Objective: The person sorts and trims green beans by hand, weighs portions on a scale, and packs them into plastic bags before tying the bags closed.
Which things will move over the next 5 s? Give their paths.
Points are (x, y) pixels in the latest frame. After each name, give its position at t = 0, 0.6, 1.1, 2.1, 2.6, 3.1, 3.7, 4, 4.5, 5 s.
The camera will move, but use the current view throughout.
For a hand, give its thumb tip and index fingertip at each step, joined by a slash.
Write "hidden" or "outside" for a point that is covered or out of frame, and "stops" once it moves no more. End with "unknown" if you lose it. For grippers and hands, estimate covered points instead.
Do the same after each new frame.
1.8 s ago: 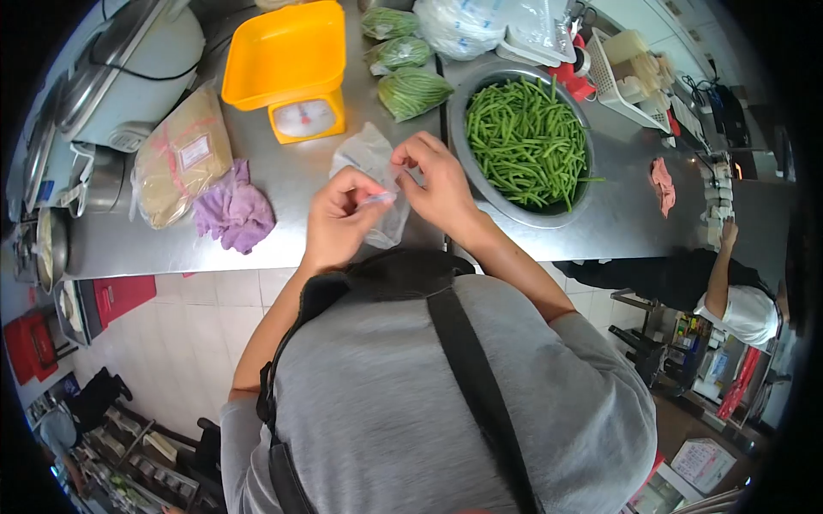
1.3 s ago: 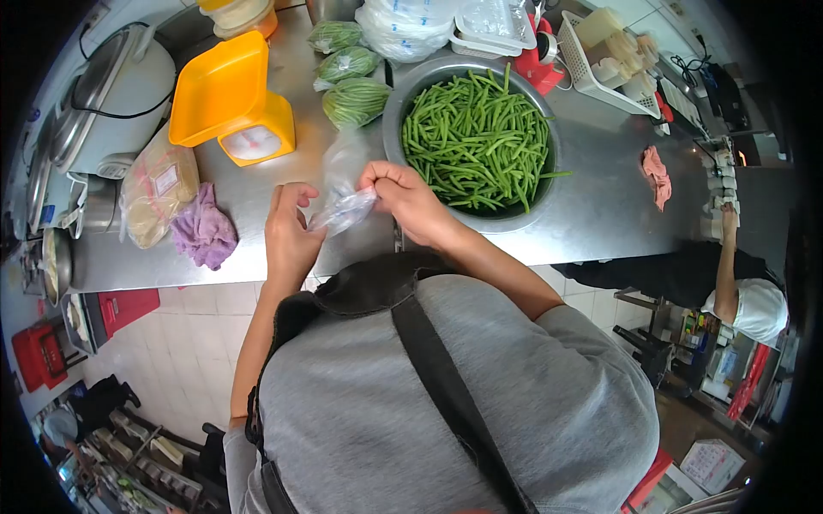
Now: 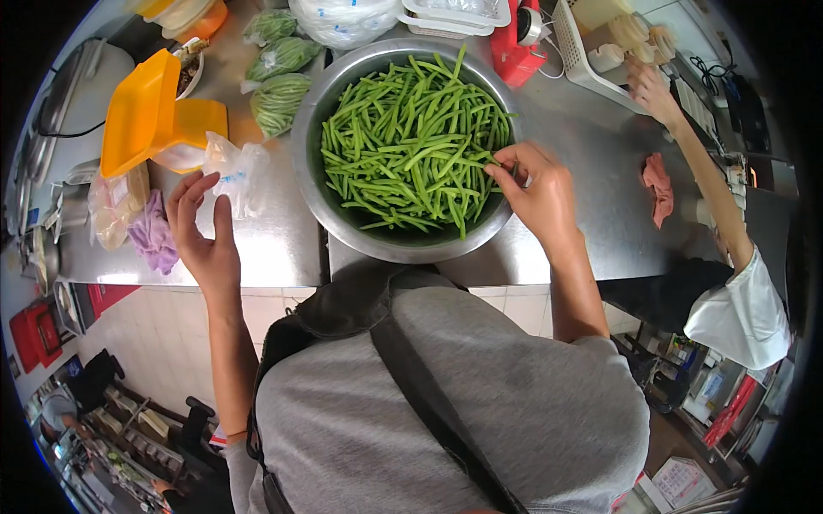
bunch of green beans: hidden hidden hidden (436, 122) (431, 115) (453, 113) (445, 104) (440, 89) (461, 93) (461, 96)
left hand: (223, 198)/(216, 179) (351, 162)/(376, 148) (455, 183)/(405, 92) (429, 155)/(405, 97) (431, 150)/(407, 92) (454, 150)/(430, 84) (437, 108)/(411, 82) (454, 58)/(433, 56) (424, 72)/(426, 43) (439, 106)/(461, 72)
right hand: (491, 172)/(503, 160) (502, 163)/(500, 157) (633, 181)/(635, 182) (470, 183)/(482, 114) (465, 185)/(478, 123) (437, 89)/(437, 75) (490, 75)/(474, 78) (451, 87)/(435, 62) (422, 105)/(439, 56) (416, 119)/(424, 64)

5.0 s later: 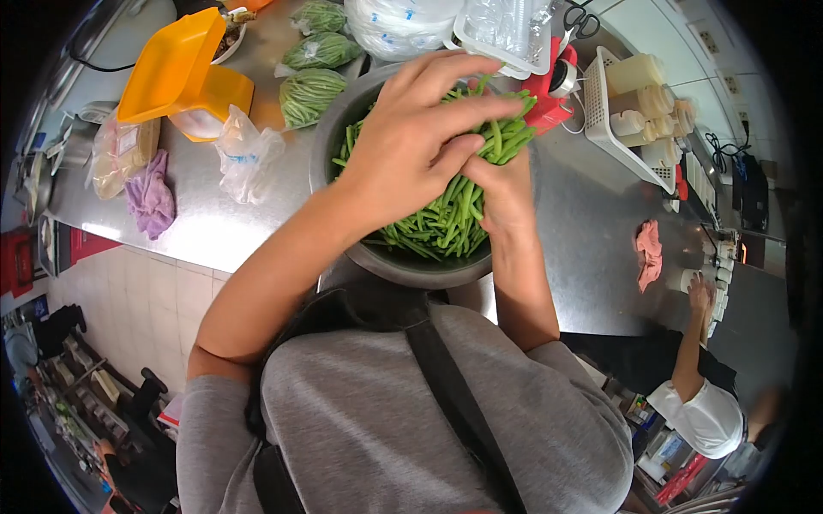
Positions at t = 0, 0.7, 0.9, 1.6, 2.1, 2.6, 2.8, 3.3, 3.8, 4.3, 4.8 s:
bunch of green beans: (495, 135) (489, 155) (501, 170) (270, 286) (183, 273) (135, 254) (134, 268) (120, 172) (182, 52) (168, 71) (164, 79)
left hand: (478, 140)/(508, 114) (470, 130)/(478, 112) (449, 71)/(467, 63) (239, 174)/(310, 202) (141, 149)/(207, 141) (106, 183)/(144, 196) (111, 232)/(147, 224) (90, 196)/(103, 185) (132, 201)/(142, 196) stops
right hand: (450, 147)/(467, 96) (495, 122)/(492, 103) (521, 124)/(507, 97) (299, 268)/(244, 243) (172, 279)/(166, 250) (134, 245)/(139, 233) (129, 252)/(138, 243) (110, 149)/(112, 136) (180, 69)/(181, 41) (165, 92)/(169, 55) (134, 84)/(149, 37)

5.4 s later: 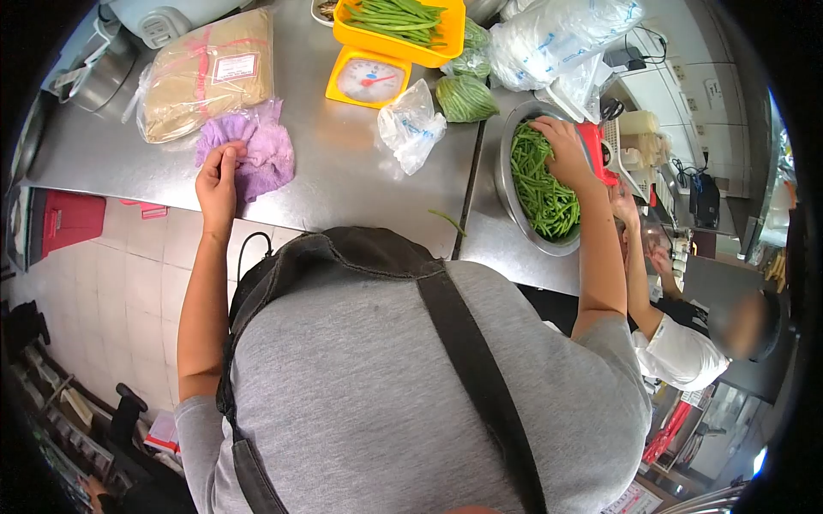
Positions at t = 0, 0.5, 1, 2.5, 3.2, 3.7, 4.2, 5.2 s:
bunch of green beans: hidden (543, 146) (559, 152) (434, 184) (402, 179) (404, 177) (408, 176) (389, 172)
left hand: (230, 149)/(242, 145) (230, 150)/(241, 145) (347, 166)/(359, 150) (415, 214)/(407, 196) (363, 102)/(401, 115) (366, 169)/(368, 148) (366, 182)/(367, 169) (318, 122)/(335, 104)
right hand: (552, 160)/(534, 123) (541, 161)/(531, 129) (565, 161)/(561, 139) (432, 156)/(414, 163) (376, 181)/(375, 182) (376, 168)/(366, 162) (387, 164)/(378, 151) (362, 168)/(345, 163)

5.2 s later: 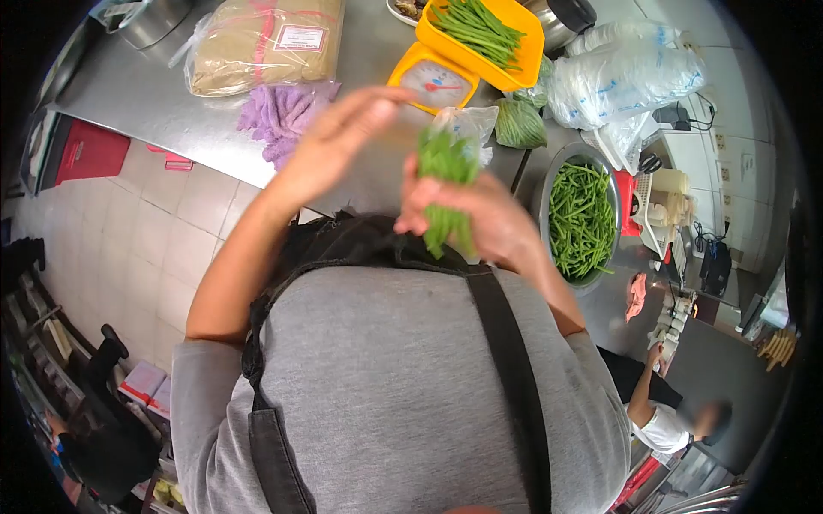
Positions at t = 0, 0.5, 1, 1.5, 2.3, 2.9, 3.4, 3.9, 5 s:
clear plastic bag: (469, 128) (469, 128) (469, 128) (469, 128) (469, 128) (469, 128) (469, 128) (469, 128) (441, 166)
bunch of green beans: (446, 186) (480, 15) (475, 25) (482, 32) (482, 32) (482, 32) (482, 32) (482, 32) hidden
small bunch of green beans: hidden hidden hidden hidden (608, 205) (640, 226) (651, 211) (576, 7) (486, 30)
left hand: (391, 120)/(408, 105) (304, 145)/(308, 127) (304, 145)/(309, 127) (305, 145)/(310, 127) (305, 145)/(312, 127) (304, 144)/(312, 127) (304, 145)/(312, 127) (303, 145)/(309, 128) (366, 74)/(374, 67)
right hand: (432, 180)/(410, 169) (472, 14)/outside (473, 40)/outside (599, 99)/(596, 91) (600, 204)/(611, 190) (645, 216)/(642, 210) (657, 187)/(657, 192) outside (472, 147)/(469, 141)

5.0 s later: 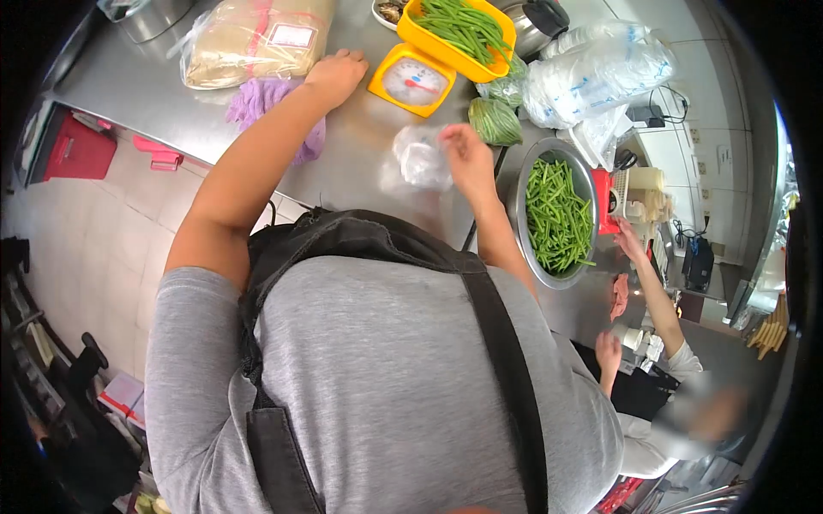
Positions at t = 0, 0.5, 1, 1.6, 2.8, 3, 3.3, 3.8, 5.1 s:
single green bean: hidden (347, 93) outside hidden hidden hidden hidden hidden hidden
single green bean: hidden hidden (497, 52) (503, 0) (518, 231) (551, 237) (549, 203) hidden hidden
a few green beans: hidden hidden hidden hidden (482, 27) (480, 31) (492, 1) (508, 163) hidden
left hand: (349, 73)/(358, 67) (338, 99)/(337, 91) (445, 8)/outside outside (462, 16)/(477, 15) (454, 21)/(466, 21) (472, 7)/(475, 0) (493, 162)/(483, 158) (303, 118)/(301, 114)
right hand: (450, 140)/(446, 134) (488, 71)/(486, 66) (503, 50)/(506, 46) (514, 11)/(519, 2) (555, 209)/(548, 205) (587, 223)/(585, 219) (588, 173)/(584, 163) (524, 154)/(511, 137) (485, 31)/(492, 26)

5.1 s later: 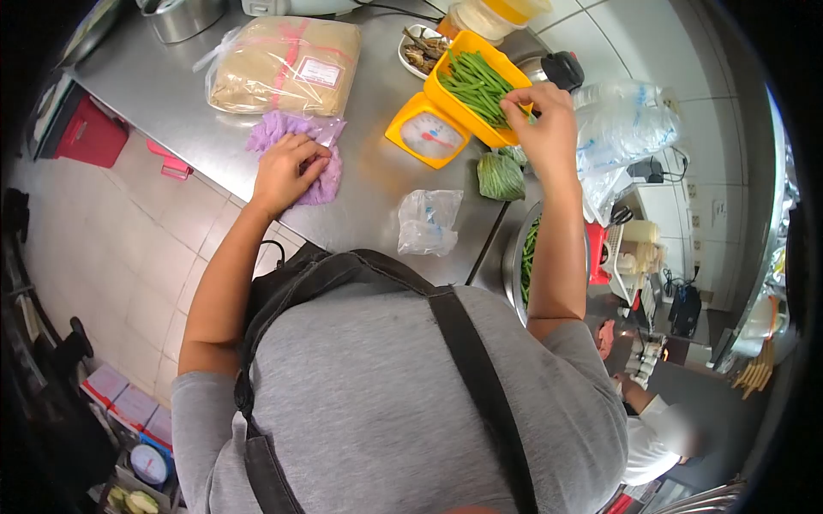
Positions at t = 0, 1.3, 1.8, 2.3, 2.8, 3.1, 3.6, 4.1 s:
large bunch of green beans: (478, 87) (473, 81) (476, 82) (526, 63) (570, 66) (529, 144) (418, 272) (384, 166)
left hand: (323, 161)/(323, 157) (321, 163)/(321, 156) (322, 162)/(321, 155) (321, 162)/(322, 155) (322, 160)/(321, 153) (402, 88)/(426, 73) (470, 192)/(468, 235) (401, 185)/(388, 154)
right hand: (508, 101)/(515, 96) (472, 109)/(471, 47) (471, 98)/(480, 57) (508, 74)/(512, 52) (552, 55)/(554, 40) (531, 144)/(503, 99) (455, 269)/(368, 248) (367, 182)/(389, 142)

